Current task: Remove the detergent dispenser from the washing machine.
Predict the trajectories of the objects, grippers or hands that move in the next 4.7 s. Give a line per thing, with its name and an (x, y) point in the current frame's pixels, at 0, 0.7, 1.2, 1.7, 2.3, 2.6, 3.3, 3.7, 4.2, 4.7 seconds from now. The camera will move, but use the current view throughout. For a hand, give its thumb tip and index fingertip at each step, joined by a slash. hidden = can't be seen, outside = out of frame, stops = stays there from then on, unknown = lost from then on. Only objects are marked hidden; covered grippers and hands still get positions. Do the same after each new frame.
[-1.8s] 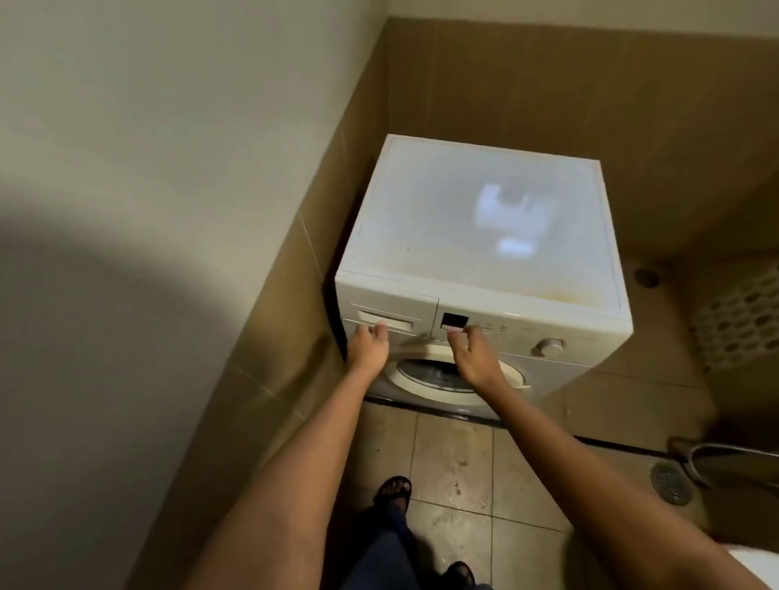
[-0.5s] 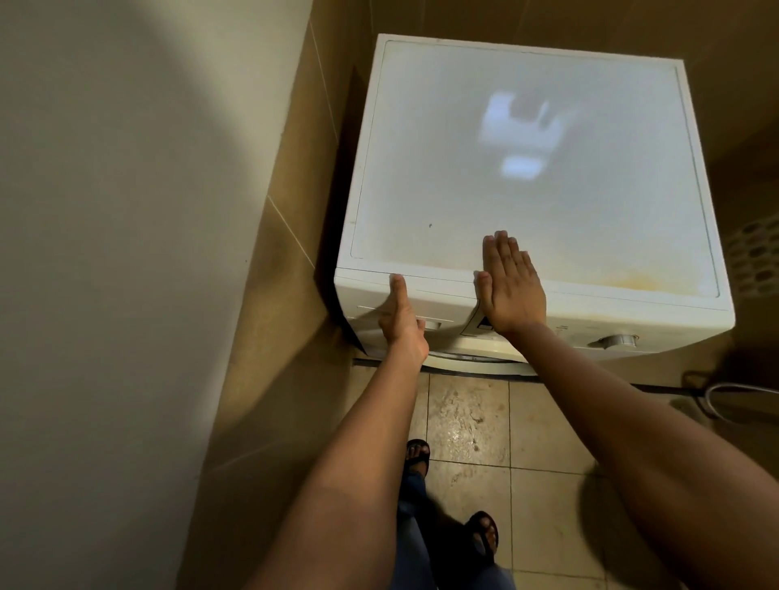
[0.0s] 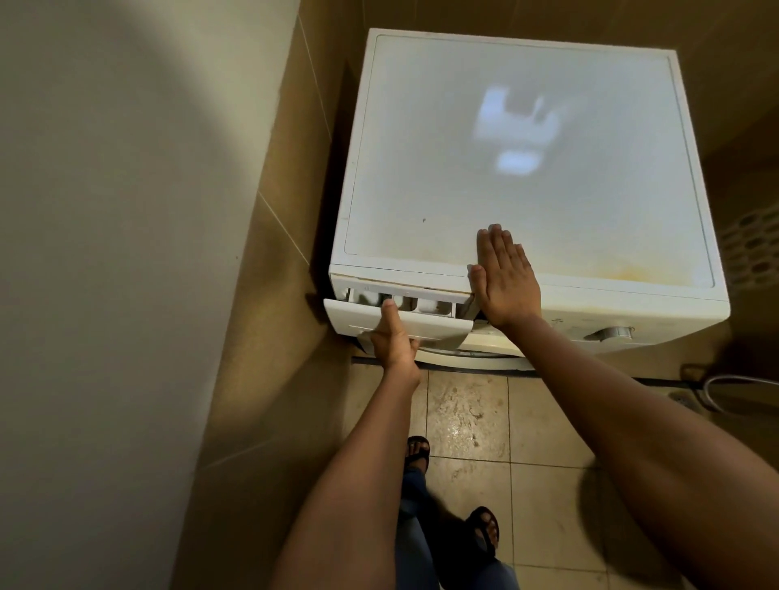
white detergent drawer with blue insert: (399, 313) (395, 341) (393, 344) (392, 341) (395, 344) (393, 344) (391, 351) (393, 370) (458, 422) outside
left hand: (392, 303)/(389, 315) (383, 366)/(388, 373) (380, 373)/(387, 378) (383, 371)/(386, 378) (393, 374)/(399, 379) (389, 372)/(395, 378) (388, 387)/(394, 388) (390, 414)/(396, 413) (437, 459)/(433, 454) outside
right hand: (478, 264)/(488, 231) (478, 267)/(494, 235) (417, 317)/(418, 331) (402, 305)/(414, 313) (404, 307)/(416, 315) (404, 307)/(414, 314) (393, 322)/(412, 325) (394, 344)/(417, 351) (545, 387)/(543, 403) outside

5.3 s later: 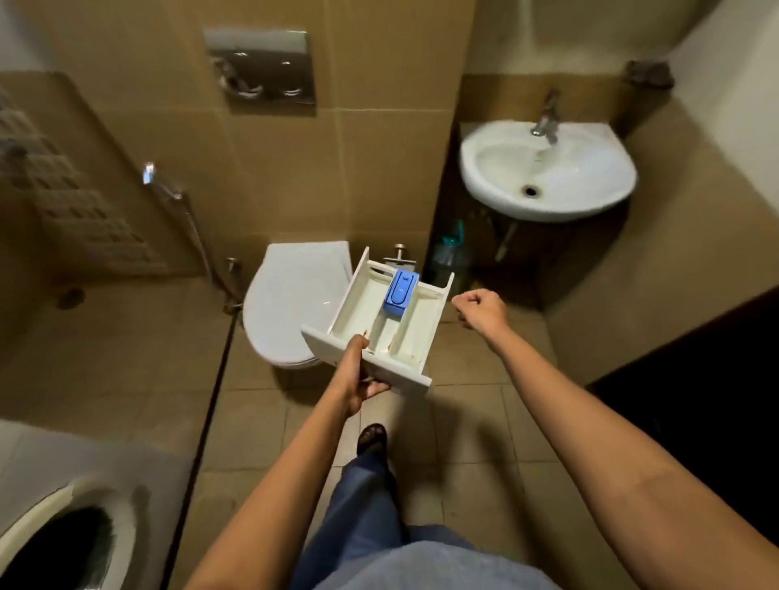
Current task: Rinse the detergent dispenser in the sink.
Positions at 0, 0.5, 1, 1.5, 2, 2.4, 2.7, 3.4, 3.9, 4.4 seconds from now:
white detergent drawer with blue insert: (385, 321) (496, 223) (548, 163) (571, 155) (557, 154) (555, 159) (553, 162) stops
left hand: (371, 344)/(377, 353) (485, 228)/(480, 241) (531, 159)/(524, 179) (547, 144)/(545, 167) (537, 134)/(526, 163) (539, 135)/(523, 166) (535, 142)/(521, 166) (536, 127)/(511, 166) (525, 142)/(513, 163) (526, 141)/(517, 160)
right hand: (454, 299)/(456, 307) (556, 213)/(560, 216) (603, 149)/(608, 156) (595, 131)/(606, 129) (561, 96)/(563, 96) (556, 96)/(554, 101) (560, 99)/(558, 97) (544, 139)/(541, 133) (545, 157)/(548, 175) (546, 161)/(548, 177)

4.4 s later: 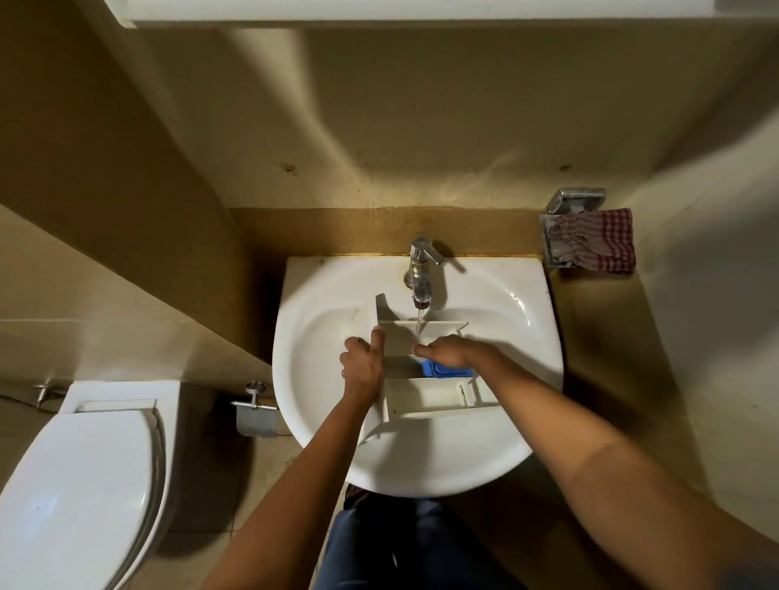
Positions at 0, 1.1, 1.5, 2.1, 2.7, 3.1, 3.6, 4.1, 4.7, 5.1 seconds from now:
left hand: (376, 327)/(368, 349) (374, 327)/(366, 346) (374, 326)/(365, 345) (375, 328)/(372, 348) (391, 333)/(379, 351) (372, 329)/(364, 350) (380, 331)/(369, 349) (386, 334)/(374, 350) (375, 330)/(362, 347) (376, 329)/(367, 346)
right hand: (417, 353)/(431, 358) (404, 370)/(401, 342) (422, 363)/(436, 342) (425, 342)/(430, 325) (432, 348)/(448, 326) (439, 346)/(441, 333) (376, 350)/(375, 330) (460, 343)/(466, 330) (414, 316)/(407, 314) (415, 315)/(410, 309)

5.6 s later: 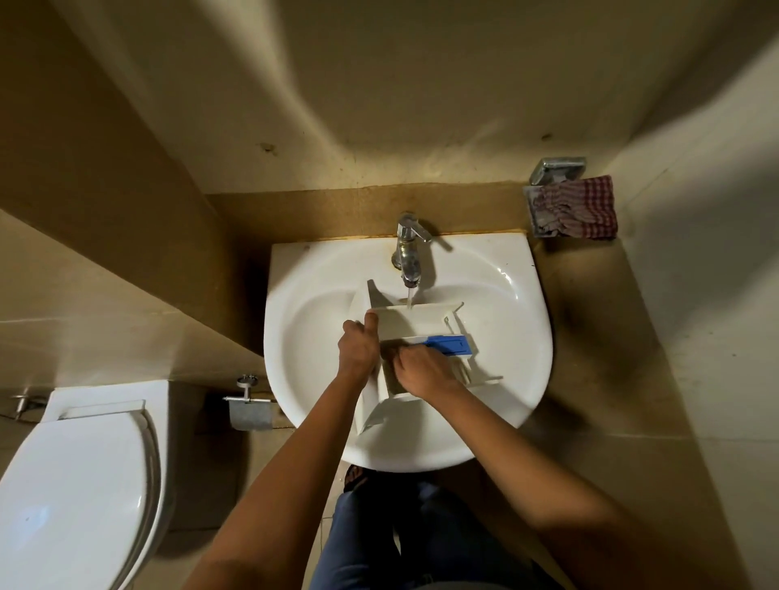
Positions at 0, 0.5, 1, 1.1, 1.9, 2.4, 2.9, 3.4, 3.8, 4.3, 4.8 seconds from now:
right hand: (392, 347)/(398, 357) (410, 299)/(407, 314) (404, 298)/(399, 296) (396, 325)/(393, 329) (394, 353)/(397, 365) (407, 289)/(400, 286) (397, 349)/(401, 359) (398, 356)/(418, 362) (407, 291)/(398, 285) (398, 358)/(398, 370) (444, 367)/(460, 389)

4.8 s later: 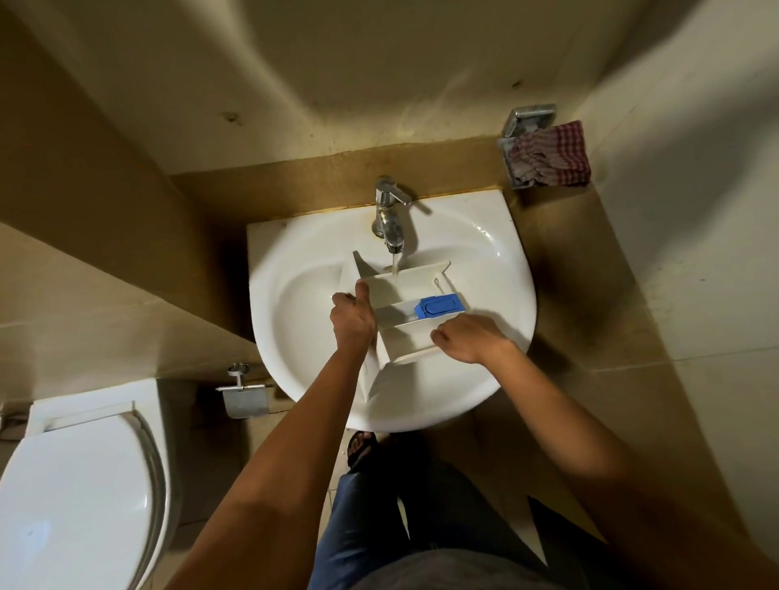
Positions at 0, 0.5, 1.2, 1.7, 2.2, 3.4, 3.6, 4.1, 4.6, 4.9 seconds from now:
right hand: (435, 328)/(453, 347) (428, 286)/(427, 306) (388, 274)/(385, 271) (404, 358)/(407, 360) (403, 349)/(404, 358) (399, 364)/(398, 343) (400, 355)/(394, 323) (429, 277)/(427, 283) (389, 257)/(385, 252) (377, 278)/(372, 285)

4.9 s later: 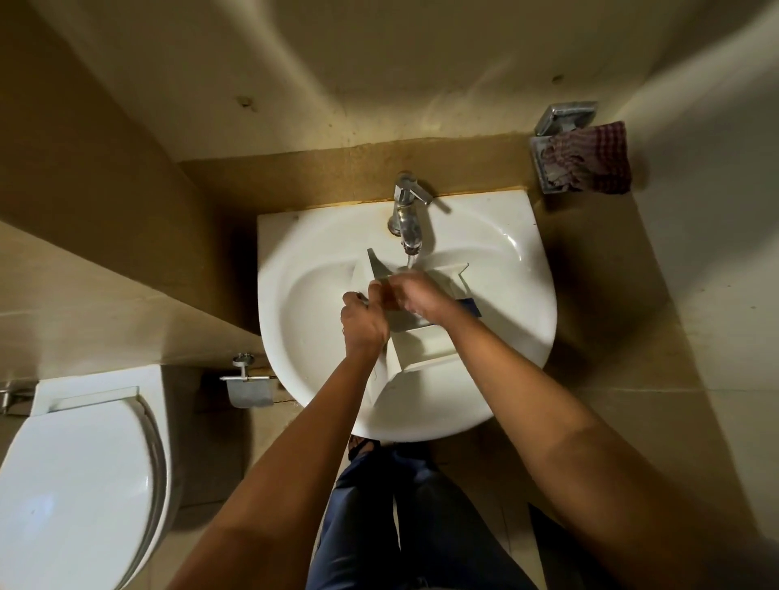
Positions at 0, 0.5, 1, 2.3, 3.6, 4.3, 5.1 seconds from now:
right hand: (391, 280)/(386, 287) (424, 296)/(430, 306) (410, 261)/(404, 262) (399, 329)/(401, 341) (417, 273)/(410, 277) (404, 260)/(399, 255) (445, 340)/(451, 353)

